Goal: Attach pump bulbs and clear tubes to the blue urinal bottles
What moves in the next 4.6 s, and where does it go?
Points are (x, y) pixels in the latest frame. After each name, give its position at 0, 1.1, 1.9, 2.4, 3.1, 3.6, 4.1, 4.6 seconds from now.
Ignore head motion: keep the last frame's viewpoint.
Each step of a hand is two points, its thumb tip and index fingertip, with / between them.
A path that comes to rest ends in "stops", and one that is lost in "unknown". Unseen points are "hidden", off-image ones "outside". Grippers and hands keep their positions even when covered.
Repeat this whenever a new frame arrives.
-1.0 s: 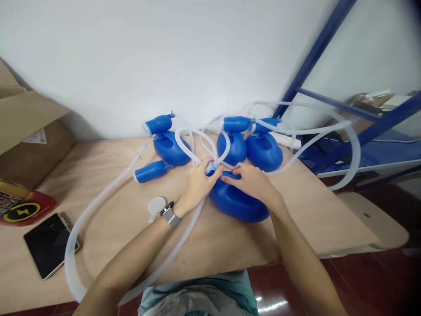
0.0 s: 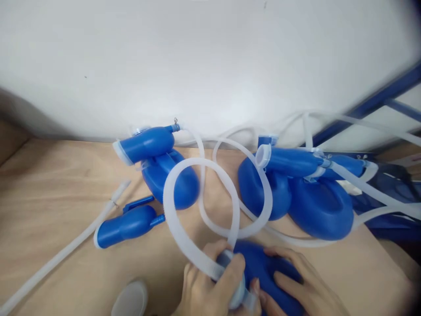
clear corrugated tube: (46, 268) outside hidden hidden hidden hidden hidden hidden
left hand: (243, 272)/(244, 254) (91, 229)/(97, 210) unknown
right hand: (260, 280)/(264, 283) (131, 242)/(118, 212) unknown

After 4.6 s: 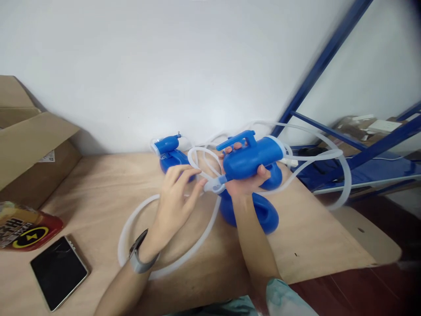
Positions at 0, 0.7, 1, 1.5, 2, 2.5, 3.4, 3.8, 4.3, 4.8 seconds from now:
blue pump bulb with handle: (253, 158) (276, 156) (272, 159) (287, 165) (273, 164) (236, 169) (222, 176) (223, 170) stops
clear corrugated tube: (122, 250) (99, 190) (91, 197) (113, 218) (118, 228) (102, 231) (41, 211) (41, 199) stops
left hand: (203, 179)/(202, 176) (194, 164)/(203, 166) (200, 169)/(203, 176) (206, 178)/(212, 182) (203, 183)/(204, 182) (205, 180)/(201, 192) (197, 174)/(194, 189) (187, 165)/(190, 169) (187, 169)/(189, 184) (187, 167)/(182, 186)
right hand: (260, 163)/(246, 146) (281, 161)/(273, 141) (279, 167)/(270, 141) (282, 183)/(255, 140) (265, 183)/(234, 151) (233, 191)/(239, 154) (228, 191)/(230, 177) (227, 189)/(234, 172) stops

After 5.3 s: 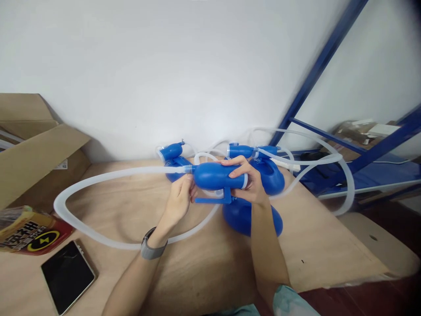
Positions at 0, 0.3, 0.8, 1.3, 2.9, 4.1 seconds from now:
blue pump bulb with handle: (220, 176) (219, 176) (221, 176) (220, 175) (201, 180) (198, 179)
clear corrugated tube: (59, 205) (62, 203) (58, 206) (61, 206) (96, 243) (92, 249)
left hand: (191, 173)/(189, 191) (190, 172)/(190, 191) (190, 173)/(191, 191) (192, 173)/(195, 191) (186, 191)/(191, 176) (201, 191)/(174, 150)
right hand: (225, 193)/(229, 179) (225, 191)/(229, 179) (228, 190)/(231, 177) (229, 188)/(230, 173) (204, 181)/(207, 162) (216, 169)/(212, 170)

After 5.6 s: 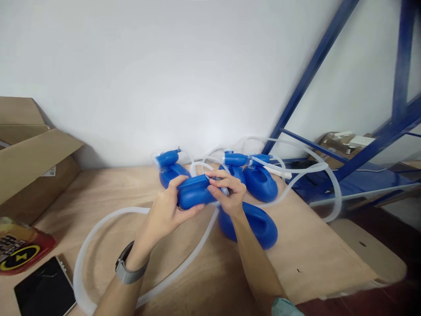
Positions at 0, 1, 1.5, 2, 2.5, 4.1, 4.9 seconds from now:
blue urinal bottle: (250, 225) (250, 225) (250, 225) (250, 225) (250, 225) (254, 239) (225, 254)
blue pump bulb with handle: (196, 192) (199, 188) (203, 186) (199, 186) (202, 183) (146, 192) (279, 248)
clear corrugated tube: (80, 268) (90, 263) (102, 262) (117, 262) (120, 269) outside (114, 314)
translucent cap with strap: (222, 187) (222, 180) (229, 178) (228, 175) (223, 167) hidden (299, 236)
left hand: (200, 203)/(186, 178) (194, 202)/(179, 174) (193, 201)/(176, 173) (184, 195)/(165, 170) (190, 183)/(178, 174) (147, 199)/(143, 205) (222, 218)/(225, 245)
right hand: (206, 185)/(207, 186) (221, 170)/(223, 169) (222, 171)/(224, 169) (222, 189)/(217, 168) (202, 189)/(212, 162) (257, 226)/(253, 214) (227, 240)/(228, 231)

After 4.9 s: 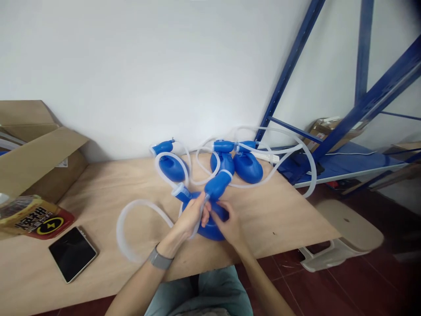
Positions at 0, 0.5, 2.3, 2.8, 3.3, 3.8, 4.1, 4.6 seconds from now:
blue urinal bottle: (208, 218) (195, 211) (106, 167) stops
blue pump bulb with handle: (218, 183) (199, 189) (92, 151) stops
clear corrugated tube: (121, 230) (105, 228) (131, 160) stops
translucent cap with strap: (227, 173) (210, 178) (78, 156) stops
blue urinal bottle: (174, 167) (174, 167) (201, 209) (205, 220) (208, 218) (211, 220) (212, 219) (212, 217)
blue pump bulb with handle: (162, 147) (162, 147) (191, 181) (195, 194) (197, 196) (196, 199) stops
translucent cap with strap: hidden hidden (183, 193) (188, 208) (192, 212) (191, 218) (195, 215) (194, 215)
left hand: (206, 190)/(209, 212) (184, 231)/(186, 222) (143, 177)/(141, 181) (189, 186)/(192, 184) (191, 190)/(190, 196) (190, 196)/(191, 199) (194, 196)/(194, 200) (179, 176)/(185, 182)
right hand: (213, 211)/(215, 205) (200, 201)/(202, 196) (203, 209)/(201, 192) (214, 215)/(204, 204) (219, 214)/(208, 203) (199, 224)/(207, 181) (200, 222)/(206, 181) (202, 219)/(206, 184)

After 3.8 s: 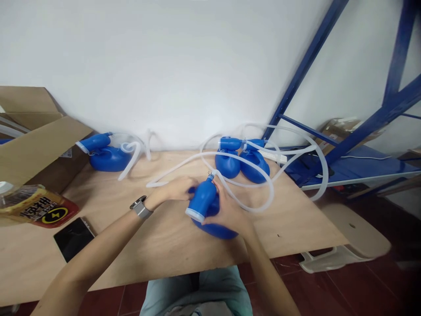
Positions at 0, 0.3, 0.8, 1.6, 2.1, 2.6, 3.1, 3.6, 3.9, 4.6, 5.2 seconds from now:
blue urinal bottle: (216, 219) (217, 218) (217, 216) (217, 215) (219, 212) (220, 208) (212, 204) stops
blue pump bulb with handle: (203, 198) (206, 197) (206, 198) (191, 212) (190, 220) (210, 222) (209, 211) (185, 152) (179, 149) (172, 149) (188, 151)
clear corrugated tube: (240, 159) (239, 158) (240, 158) (223, 152) (223, 152) (226, 153) (230, 157) (293, 160) (267, 160) (266, 156) (268, 153)
white plastic ring: hidden hidden hidden (185, 188) (188, 186) (178, 185) (166, 195) (173, 192) stops
translucent cap with strap: (195, 215) (199, 212) (198, 212) (183, 234) (182, 245) (211, 250) (205, 233) (167, 157) (161, 154) (152, 154) (163, 155)
left hand: (194, 193)/(195, 196) (198, 193)/(198, 197) (184, 172)/(190, 179) (168, 180)/(177, 180) (192, 189)/(183, 193) (179, 186)/(174, 191) (177, 188)/(177, 195) (184, 156)/(162, 137) (177, 158)/(167, 143) (170, 152)/(157, 141) (183, 154)/(164, 147)
right hand: (203, 222)/(213, 178) (204, 219)/(212, 179) (206, 217)/(212, 181) (208, 202)/(204, 188) (204, 206)/(196, 189) (212, 199)/(201, 194) (211, 175)/(216, 179) (206, 151)/(207, 141) (205, 145)/(200, 148) (204, 151)/(202, 145) (187, 167)/(195, 158)

